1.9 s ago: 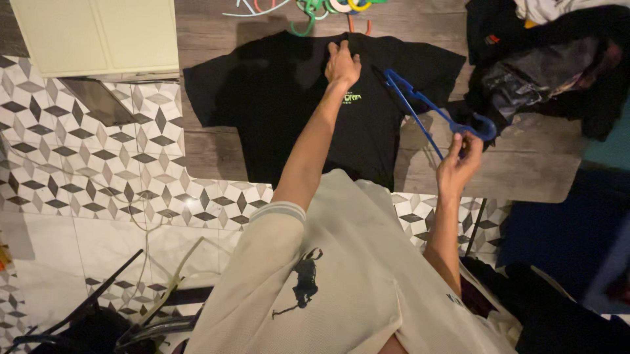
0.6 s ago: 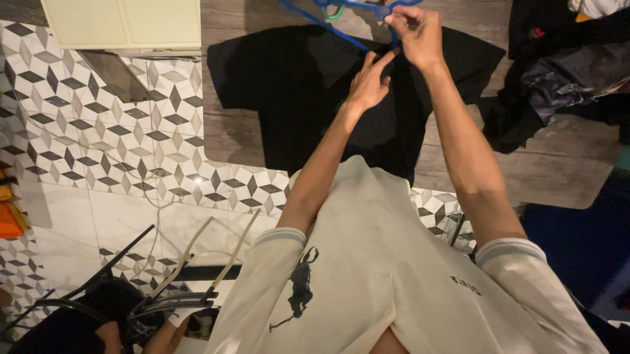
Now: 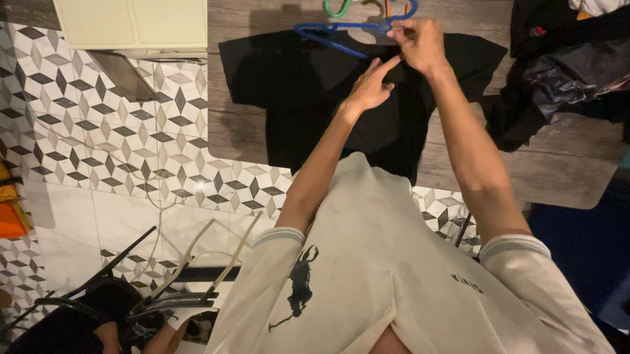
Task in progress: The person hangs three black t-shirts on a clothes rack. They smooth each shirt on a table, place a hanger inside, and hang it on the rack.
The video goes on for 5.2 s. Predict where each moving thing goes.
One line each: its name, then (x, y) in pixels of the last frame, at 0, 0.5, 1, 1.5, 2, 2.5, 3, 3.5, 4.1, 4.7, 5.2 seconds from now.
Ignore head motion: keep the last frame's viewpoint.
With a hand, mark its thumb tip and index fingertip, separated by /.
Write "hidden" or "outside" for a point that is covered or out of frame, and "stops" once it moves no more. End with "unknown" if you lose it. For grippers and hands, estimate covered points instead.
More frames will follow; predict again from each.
black t-shirt with green logo: (349, 106) (356, 108) (362, 111) (359, 112) (363, 107) (363, 107) (363, 107) (364, 110) (375, 130) (370, 118) (370, 118)
blue plastic hanger: (379, 32) (410, 28) (427, 49) (416, 62) (394, 56) stops
black t-shirt with portrait print: (569, 81) (569, 81) (569, 81) (569, 81) (569, 81) (569, 81) (550, 111) (502, 134) (502, 134) (502, 134) (520, 121)
left hand: (392, 87)/(400, 55) (360, 90)/(361, 74) (343, 72)/(345, 65) (355, 66)/(357, 62) (353, 94)/(357, 66) (347, 105)/(347, 77) (345, 106)/(346, 76) (342, 104)/(345, 77) (352, 119)/(358, 94) (342, 117)/(348, 94) (349, 112)/(348, 86)
right hand: (393, 33)/(394, 23) (425, 32)/(430, 26) (444, 54)/(438, 58) (432, 62)/(432, 55) (436, 40)/(437, 35) (470, 115)/(478, 100) (512, 91)/(525, 84) (408, 167)/(425, 165) (437, 196)/(444, 203) (438, 181)/(454, 179) (472, 134)/(481, 111)

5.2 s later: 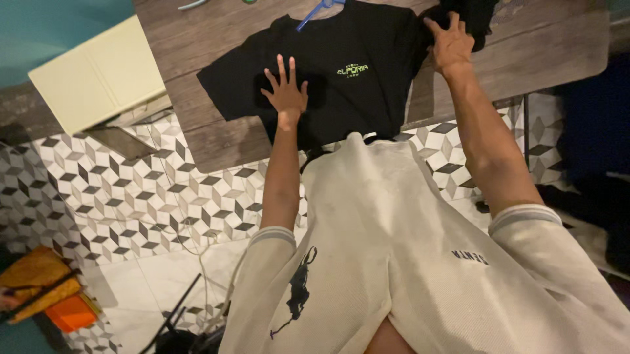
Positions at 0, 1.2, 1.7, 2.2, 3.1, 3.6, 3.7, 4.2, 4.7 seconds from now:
blue plastic hanger: (325, 5) (325, 5) outside outside outside stops
black t-shirt with portrait print: (477, 14) outside stops
left hand: (305, 80)/(292, 56) (303, 62)/(290, 49) (314, 20)/outside unknown
right hand: (432, 47)/(427, 19) (386, 61)/(409, 29) (389, 62)/(412, 32) (396, 66)/(420, 39) (396, 69)/(419, 37) (399, 70)/(419, 39) (399, 71)/(420, 40) (424, 73)/(444, 52) (458, 56)/(469, 54)

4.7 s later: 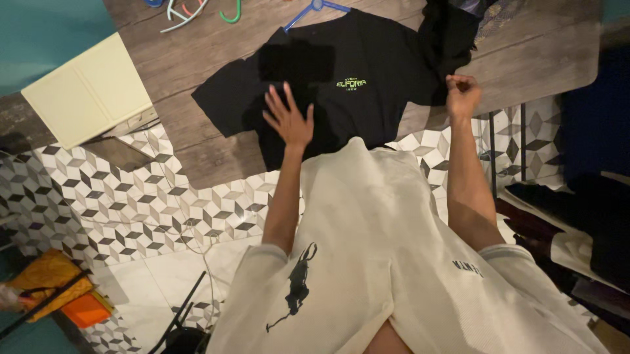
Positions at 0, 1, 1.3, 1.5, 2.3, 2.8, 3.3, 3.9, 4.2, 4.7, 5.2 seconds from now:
black t-shirt with green logo: (327, 90) (334, 97) (334, 97) (334, 97) (334, 97) (334, 97) (335, 96) (333, 93) (333, 93) (332, 91) (335, 108)
blue plastic hanger: (317, 6) (317, 6) (317, 6) (317, 6) (317, 6) (317, 6) (320, 14) (320, 12) (320, 12) (323, 10) (366, 54)
left hand: (311, 103)/(283, 86) (298, 133)/(278, 119) (290, 146)/(267, 133) (281, 145)/(262, 138) (308, 67)/(303, 38) (309, 37)/(308, 22) (300, 36)/(278, 24) (308, 59)/(282, 45) (309, 69)/(284, 51) (307, 66)/(283, 45) (306, 98)/(285, 72)
right hand: (446, 72)/(456, 70) (395, 120)/(413, 92) (365, 132)/(395, 91) (361, 136)/(396, 90) (360, 135)/(396, 90) (360, 130)/(396, 88) (360, 130)/(396, 89) (372, 83)/(388, 60) (358, 26)/(364, 5) (355, 24)/(359, 15) (397, 85)/(404, 81)

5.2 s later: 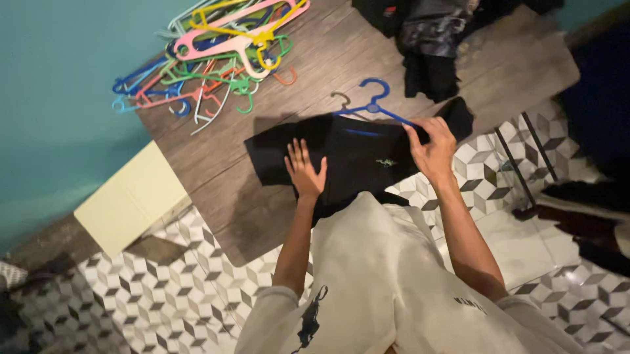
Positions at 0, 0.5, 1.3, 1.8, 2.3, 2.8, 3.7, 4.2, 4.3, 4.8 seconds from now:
black t-shirt with green logo: (356, 159) (394, 211) (552, 292) (603, 279) outside outside outside stops
blue plastic hanger: (372, 109) (471, 215) outside outside outside outside outside outside stops
left hand: (324, 158)/(301, 141) (329, 172)/(322, 155) (615, 244)/(623, 242) outside outside outside outside outside outside outside
right hand: (408, 126)/(412, 121) (495, 246)/(504, 248) outside outside outside outside outside outside outside outside

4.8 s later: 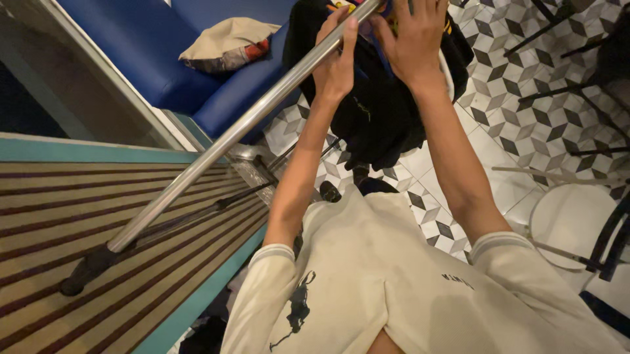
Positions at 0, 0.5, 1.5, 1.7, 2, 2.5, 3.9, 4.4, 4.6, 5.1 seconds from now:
black t-shirt with portrait print: (231, 353) (231, 353) (231, 353) (231, 353) (231, 353) (231, 353) (248, 341) outside outside outside
left hand: (354, 28)/(344, 8) (404, 143)/(382, 108) (401, 234)/(384, 221) (379, 279)/(355, 277) (376, 347)/outside outside outside outside outside outside
right hand: (379, 21)/outside (387, 102)/(395, 66) (431, 207)/(432, 176) (433, 239)/(424, 206) (382, 290)/(360, 272) outside (237, 336)/(231, 342) outside outside outside

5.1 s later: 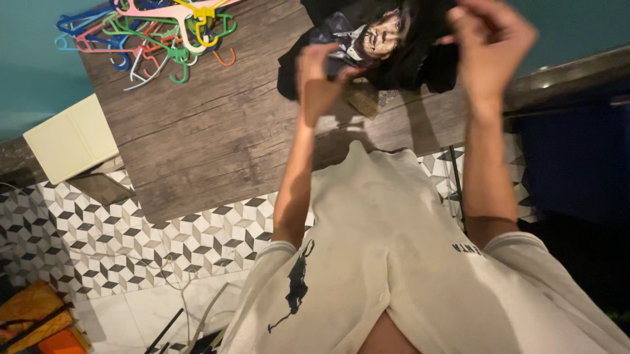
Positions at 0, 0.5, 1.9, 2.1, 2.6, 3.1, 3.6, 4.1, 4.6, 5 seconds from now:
black t-shirt with portrait print: (374, 41) (358, 61) (348, 77) (351, 74) (333, 73) (274, 105) (285, 131) (248, 135) (277, 111) (277, 111)
black garment with pink and white print: hidden hidden (411, 78) (411, 78) (411, 78) (411, 78) (411, 78) (411, 78) (412, 80) (435, 61)
left hand: (352, 74)/(336, 49) (339, 87)/(342, 63) (308, 120)/(309, 104) (295, 109)/(292, 101) (230, 93)/(226, 89) (124, 129)/(115, 121) (185, 140)/(192, 129) (115, 150)/(118, 140) (276, 153)/(262, 125) (264, 147)/(261, 139)
right hand: (457, 9)/(463, 1) (386, 105)/(397, 69) (423, 81)/(413, 60) (434, 59)/(437, 41) (406, 37)/(414, 30) (340, 94)/(349, 77) (227, 230)/(222, 200) (321, 139)/(326, 109) (345, 111)/(360, 78) (379, 85)/(385, 61)

